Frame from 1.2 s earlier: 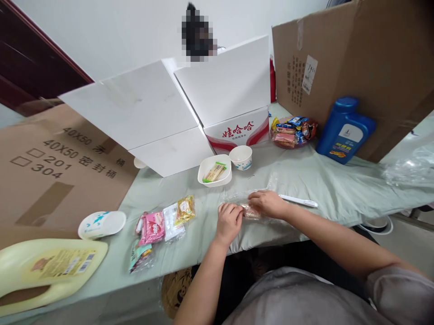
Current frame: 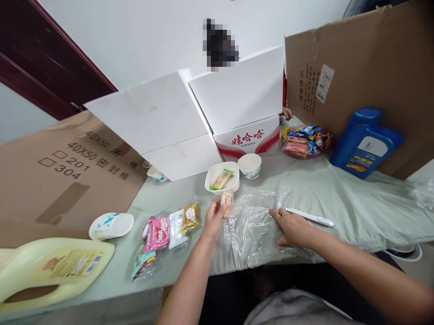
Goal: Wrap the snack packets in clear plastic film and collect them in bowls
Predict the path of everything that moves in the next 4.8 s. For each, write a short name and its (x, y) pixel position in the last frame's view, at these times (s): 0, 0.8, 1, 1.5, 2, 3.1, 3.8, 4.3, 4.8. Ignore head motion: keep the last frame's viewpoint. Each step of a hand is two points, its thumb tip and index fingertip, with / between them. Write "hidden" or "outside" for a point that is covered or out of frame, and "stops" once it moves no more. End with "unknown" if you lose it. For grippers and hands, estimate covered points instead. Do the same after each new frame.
orange-brown snack packet: (227, 203) (227, 178) stops
clear plastic film: (252, 227) (260, 227) (261, 239) (260, 226) (262, 220) (255, 211) (254, 214) stops
left hand: (228, 203)/(226, 198) (242, 273)/(244, 248) (237, 267)/(242, 266) (233, 235)/(235, 238) (240, 231)/(247, 226) (227, 204)/(224, 206) (250, 231)/(245, 208) (225, 236)/(231, 236) (222, 217)/(223, 215)
right hand: (280, 246)/(269, 211) (302, 276)/(284, 245) (303, 255)/(293, 254) (284, 214)/(281, 214) (283, 205)/(283, 205) (280, 200)/(281, 193) (263, 227)/(261, 205) (287, 231)/(282, 225) (280, 209)/(279, 211)

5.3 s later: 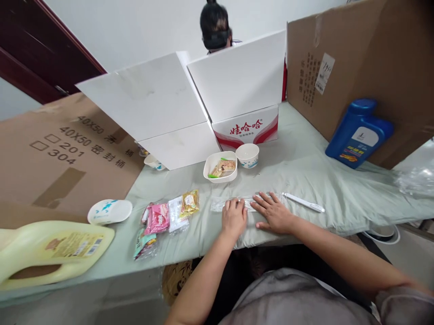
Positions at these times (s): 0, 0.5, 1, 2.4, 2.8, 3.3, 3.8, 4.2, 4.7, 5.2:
clear plastic film: (243, 205) (263, 215) (262, 206) (256, 201) (255, 200) (256, 201) (254, 201) (249, 137) hidden hidden
left hand: (243, 207)/(244, 201) (260, 226)/(270, 223) (256, 228)/(260, 213) (251, 203)/(256, 197) (252, 205)/(253, 192) (250, 202)/(255, 198) (248, 201)/(252, 198) (247, 201)/(250, 200) (249, 201)/(251, 200) (200, 202)/(192, 196)
right hand: (255, 226)/(251, 204) (288, 243)/(279, 246) (251, 194)/(248, 194) (263, 220)/(258, 218) (258, 205)/(255, 206) (256, 193)/(257, 193) (260, 202)/(255, 200) (252, 148)/(246, 145) (261, 183)/(260, 182) (304, 207)/(303, 199)

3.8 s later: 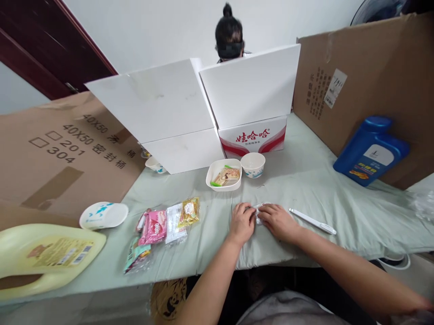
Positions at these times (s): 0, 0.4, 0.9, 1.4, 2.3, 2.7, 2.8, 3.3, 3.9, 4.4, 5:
clear plastic film: (258, 215) (257, 148) hidden hidden hidden hidden hidden hidden hidden hidden hidden
gold snack packet: (189, 212) (189, 212) (189, 212) (189, 208) (259, 221) (261, 221) (263, 221) (261, 218) (256, 212) (264, 227) (274, 251)
clear plastic film: hidden hidden hidden (192, 207) (256, 222) (259, 220) (260, 220) (255, 218) (253, 209) (257, 222) (252, 230)
white pen-shaped cutter: (313, 221) (313, 221) (309, 221) (306, 221) (275, 222) (297, 210) (299, 209) (318, 217) stops
left hand: (252, 215)/(256, 211) (250, 214)/(254, 213) (252, 214)/(255, 213) (200, 212)/(193, 205) (240, 215)/(240, 214) (256, 228)/(250, 222) (260, 230)/(254, 221) (231, 215)/(231, 215) (244, 215)/(248, 207) (232, 241)/(239, 241) (278, 264)/(277, 244)
right hand: (264, 216)/(259, 213) (260, 160)/(254, 156) (268, 196)/(266, 195) (312, 226)/(310, 216) (285, 228)/(277, 221) (304, 215)/(299, 210) (303, 214)/(299, 209) (283, 210)/(280, 211) (265, 212)/(262, 205) (281, 228)/(276, 231) (272, 227)/(267, 226)

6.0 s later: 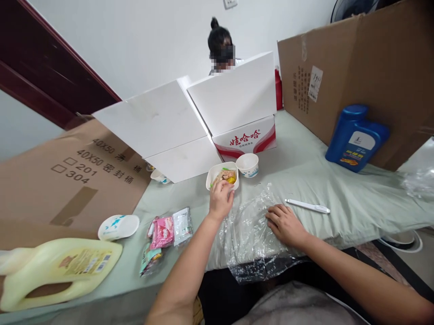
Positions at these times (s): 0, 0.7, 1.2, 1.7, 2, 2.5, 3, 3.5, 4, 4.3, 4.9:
clear plastic film: (255, 233) (247, 225) (253, 225) (253, 216) (252, 216) (245, 216) (253, 216) (252, 218) (252, 215) stops
left hand: (235, 194)/(237, 190) (243, 279)/(246, 265) (231, 259)/(236, 260) (227, 215)/(225, 212) (231, 212)/(222, 205) (209, 211)/(206, 209) (246, 227)/(246, 212) (229, 242)/(227, 231) (219, 228)/(221, 227) (223, 214)/(221, 209) (254, 230)/(248, 212)
right hand: (268, 222)/(264, 215) (266, 219)/(265, 204) (295, 264)/(277, 248) (279, 209)/(276, 200) (276, 206)/(276, 196) (277, 206)/(274, 199) (274, 205)/(271, 196) (273, 236)/(269, 217) (286, 215)/(282, 216) (281, 203)/(282, 204) (274, 240)/(271, 210)

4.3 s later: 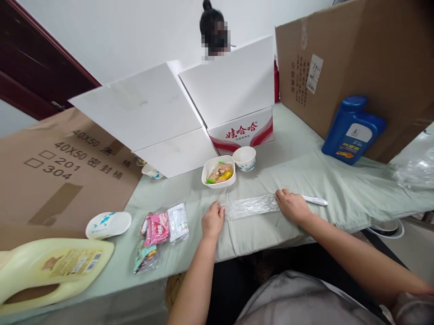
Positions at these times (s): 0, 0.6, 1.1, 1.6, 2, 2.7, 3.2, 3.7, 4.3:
clear plastic film: (250, 206) (252, 208) (270, 216) (267, 209) (267, 212) (267, 205) (263, 201) (265, 198) (240, 150)
left hand: (220, 208)/(218, 203) (252, 223)/(246, 206) (277, 251)/(279, 233) (270, 241)/(272, 225) (263, 207)/(265, 208) (266, 211)/(267, 207) (256, 209)/(259, 193) (257, 206)/(259, 204) (256, 205)/(259, 204)
right hand: (278, 196)/(279, 197) (272, 232)/(269, 203) (287, 235)/(279, 239) (263, 195)/(264, 194) (265, 193)/(265, 191) (274, 225)/(270, 224) (264, 193)/(265, 194) (267, 193)/(264, 190) (242, 156)/(240, 154)

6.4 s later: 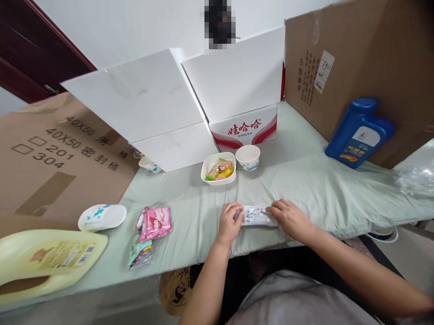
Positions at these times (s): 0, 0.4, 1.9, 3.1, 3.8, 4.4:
white snack packet: (256, 215) (256, 214) (233, 194) (212, 163) stops
clear plastic film: (258, 215) (259, 214) (257, 222) (252, 217) (257, 225) (257, 207)
white pen-shaped cutter: (308, 202) (319, 205) stops
left hand: (242, 211)/(244, 208) (238, 208)/(240, 208) (224, 192)/(226, 191) (219, 217)/(220, 210) (222, 242)/(228, 239) (228, 208)/(225, 199)
right hand: (277, 213)/(268, 211) (272, 218)/(269, 202) (264, 213)/(262, 196) (264, 207)/(265, 192) (298, 238)/(288, 237) (287, 200)/(286, 191)

